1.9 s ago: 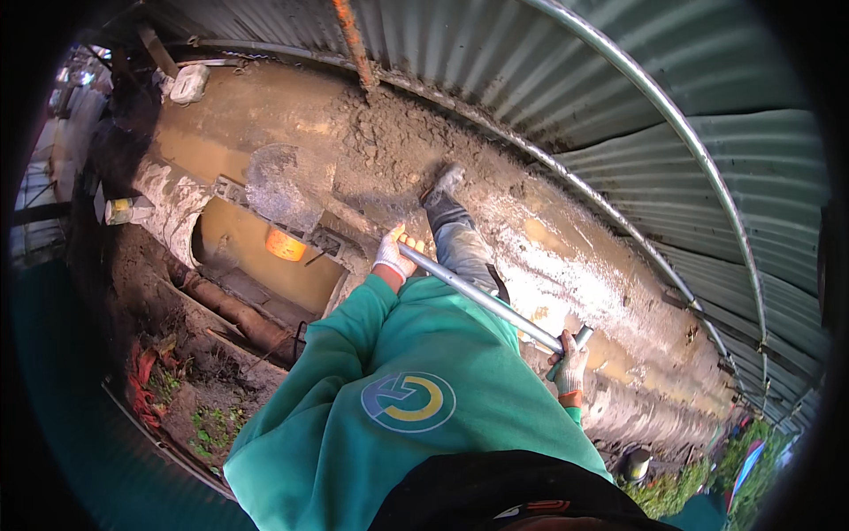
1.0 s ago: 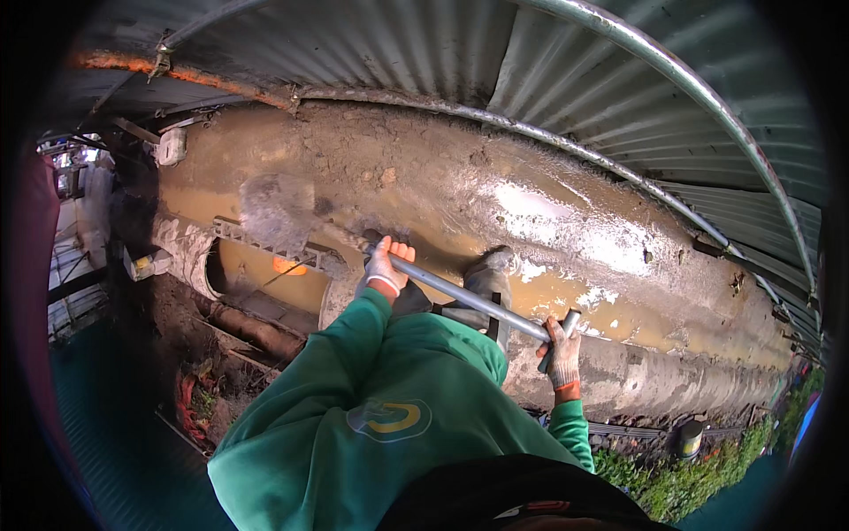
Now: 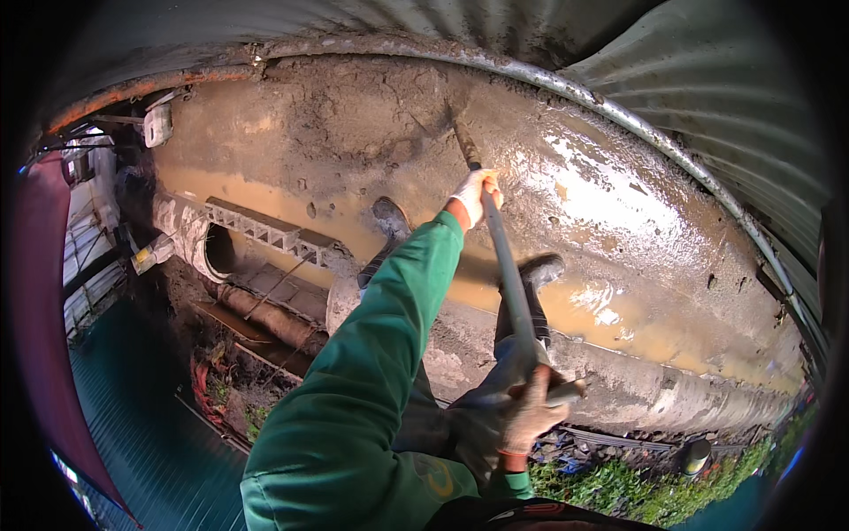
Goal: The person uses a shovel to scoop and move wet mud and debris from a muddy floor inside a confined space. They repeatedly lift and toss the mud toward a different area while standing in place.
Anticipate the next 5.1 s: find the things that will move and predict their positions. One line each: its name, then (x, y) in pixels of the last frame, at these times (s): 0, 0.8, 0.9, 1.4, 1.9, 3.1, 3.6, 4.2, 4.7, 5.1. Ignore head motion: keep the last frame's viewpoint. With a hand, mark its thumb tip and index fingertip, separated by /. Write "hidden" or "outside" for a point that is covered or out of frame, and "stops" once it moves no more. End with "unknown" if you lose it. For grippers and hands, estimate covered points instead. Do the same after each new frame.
shovel with gray T-handle: (492, 215) (550, 320) (532, 314) (356, 205) (384, 219) (579, 375) (164, 313) (177, 311) (282, 266) (525, 314)
left hand: (497, 171)/(487, 182) (571, 321)/(568, 329) (554, 314)/(551, 321) (362, 175)/(360, 181) (381, 191)/(380, 196) (605, 364)/(598, 376) (173, 277)/(180, 280) (208, 251)/(210, 257) (333, 215)/(336, 227) (537, 274)/(534, 282)
right hand: (544, 371)/(547, 376) (626, 466)/(620, 469) (614, 460)/(608, 464) (421, 288)/(418, 294) (466, 294)/(462, 302) outside (235, 381)/(251, 381) (178, 430)/(182, 399) (517, 487)/(517, 454) (600, 469)/(591, 460)

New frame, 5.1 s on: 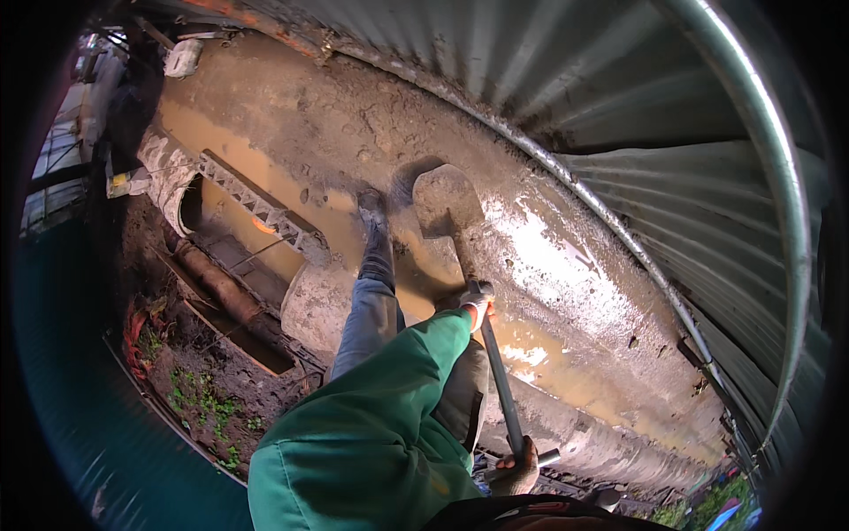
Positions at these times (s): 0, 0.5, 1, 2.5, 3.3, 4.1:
shovel with gray T-handle: (483, 319) (444, 197) (414, 192) (316, 228) (222, 256) (443, 310)
left hand: (494, 295)/(490, 301) (465, 204)/(463, 208) (427, 192)/(421, 197) (336, 215)/(338, 226) (257, 223)/(258, 230) (443, 262)/(439, 269)
right hand: (535, 445)/(526, 440) (530, 325)/(522, 328) (469, 301)/(463, 306) (502, 361)/(498, 370) (302, 344)/(326, 326) (517, 432)/(512, 419)

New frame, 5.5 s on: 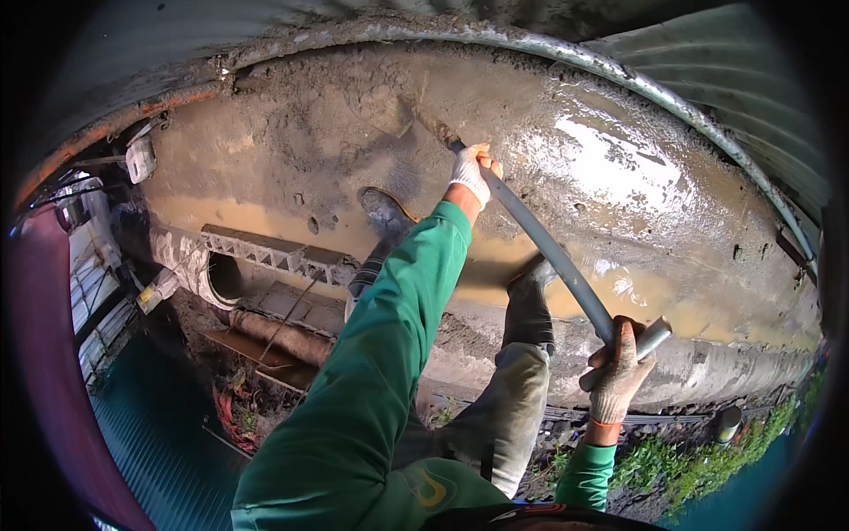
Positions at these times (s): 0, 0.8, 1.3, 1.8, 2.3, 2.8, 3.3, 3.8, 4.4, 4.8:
shovel with gray T-handle: (494, 183) (468, 206) (444, 91) (417, 142) (479, 215) (627, 384) (348, 318) (179, 436) (256, 357) (352, 355)
left hand: (481, 142)/(473, 154) (496, 202)/(494, 211) (472, 76)/(473, 84) (435, 133)/(430, 143) (499, 207)/(497, 219) (646, 388)/(636, 401) (372, 301)/(389, 313) (176, 368)/(182, 382) (285, 318)/(293, 334) (419, 266)/(418, 287)
right hand: (623, 323)/(612, 324) (578, 391)/(587, 374) (683, 181)/(671, 195) (548, 248)/(545, 254) (599, 349)/(595, 357) (650, 503)/(641, 505) (625, 478)/(616, 474) outside/(185, 511) outside outside

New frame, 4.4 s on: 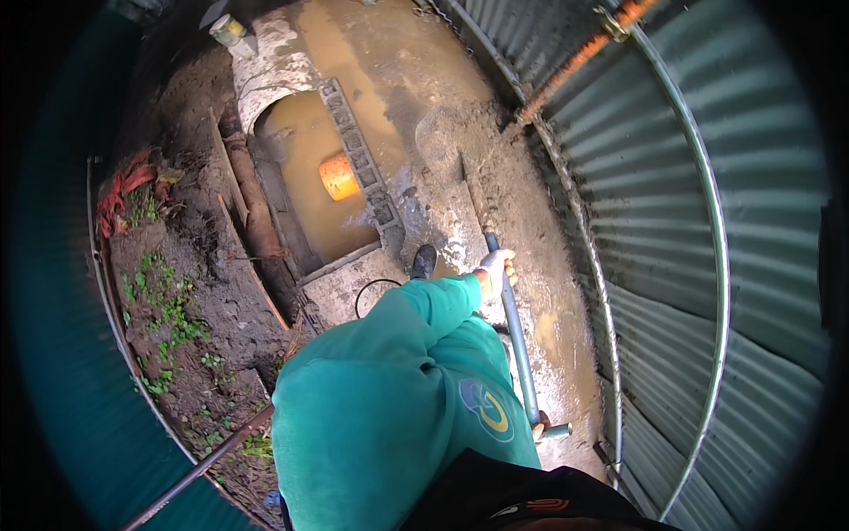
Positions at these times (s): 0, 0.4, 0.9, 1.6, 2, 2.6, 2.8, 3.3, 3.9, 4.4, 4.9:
shovel with gray T-handle: (494, 246) (537, 291) (534, 364) (507, 215) (508, 242) (503, 291) (508, 327) (546, 364) (317, 154) (468, 219) (518, 227)
left hand: (512, 251)/(506, 258) (536, 288)/(532, 294) (538, 372)/(536, 375) (507, 225)/(503, 227) (503, 226)/(499, 226) (502, 296)/(501, 299) (514, 334)/(510, 337) (558, 376)/(552, 378) (309, 117)/(312, 121) (470, 189)/(465, 196) (516, 236)/(519, 246)
right hand: (560, 425)/(553, 420) (570, 431)/(561, 421) (569, 459)/(554, 455) (533, 310)/(523, 310) (535, 313)/(528, 316) (527, 394)/(521, 398) (528, 436)/(520, 439) (566, 486)/(556, 491) (443, 234)/(449, 236) (541, 344)/(545, 335) (510, 273)/(517, 263)

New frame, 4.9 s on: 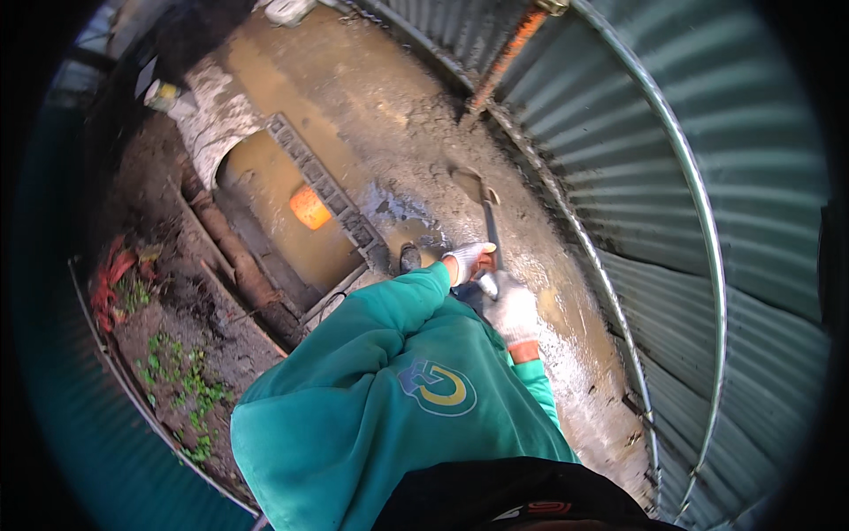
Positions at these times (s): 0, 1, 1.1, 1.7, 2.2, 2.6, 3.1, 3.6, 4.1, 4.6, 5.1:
shovel with gray T-handle: (492, 236) (547, 139) (547, 139) (495, 177) (475, 142) (470, 116) (405, 31) (397, 49) (376, 58) (328, 26) (368, 54)
left hand: (493, 241)/(498, 249) (344, 175)/(343, 175) (342, 149)/(342, 148) outside outside outside outside/(348, 5) (371, 16)/(375, 21) (332, 2)/outside outside outside
right hand: (491, 293)/(497, 281) (561, 150)/(560, 147) (564, 150)/(563, 148) (533, 232)/(532, 233) (435, 131)/(439, 140) (436, 79)/(446, 94) (394, 19)/(396, 28) (335, 19)/(355, 29) (395, 78)/(388, 78) (334, 21)/(329, 20) (380, 54)/(376, 54)

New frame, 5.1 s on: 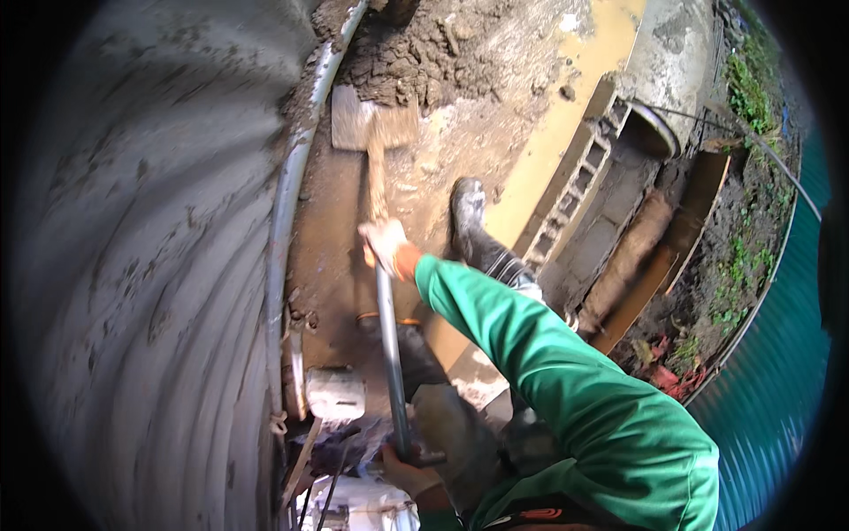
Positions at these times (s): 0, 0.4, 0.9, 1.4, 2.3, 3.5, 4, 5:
shovel with gray T-handle: (381, 252) (375, 229) (382, 295) (368, 392) (621, 456) (459, 294) (520, 209) (419, 235)
left hand: (382, 449)/(385, 450) (365, 372)/(373, 375) (345, 424)/(347, 423) (310, 505)/(312, 504) outside/(531, 529) (350, 426)/(351, 426) (405, 322)/(417, 331) (365, 383)/(368, 384)
right hand: (359, 233)/(365, 241) (357, 210)/(364, 216) (368, 279)/(374, 283) (354, 399)/(354, 399) (632, 409)/(625, 413) (458, 260)/(457, 264) (523, 183)/(531, 190) (418, 202)/(427, 202)

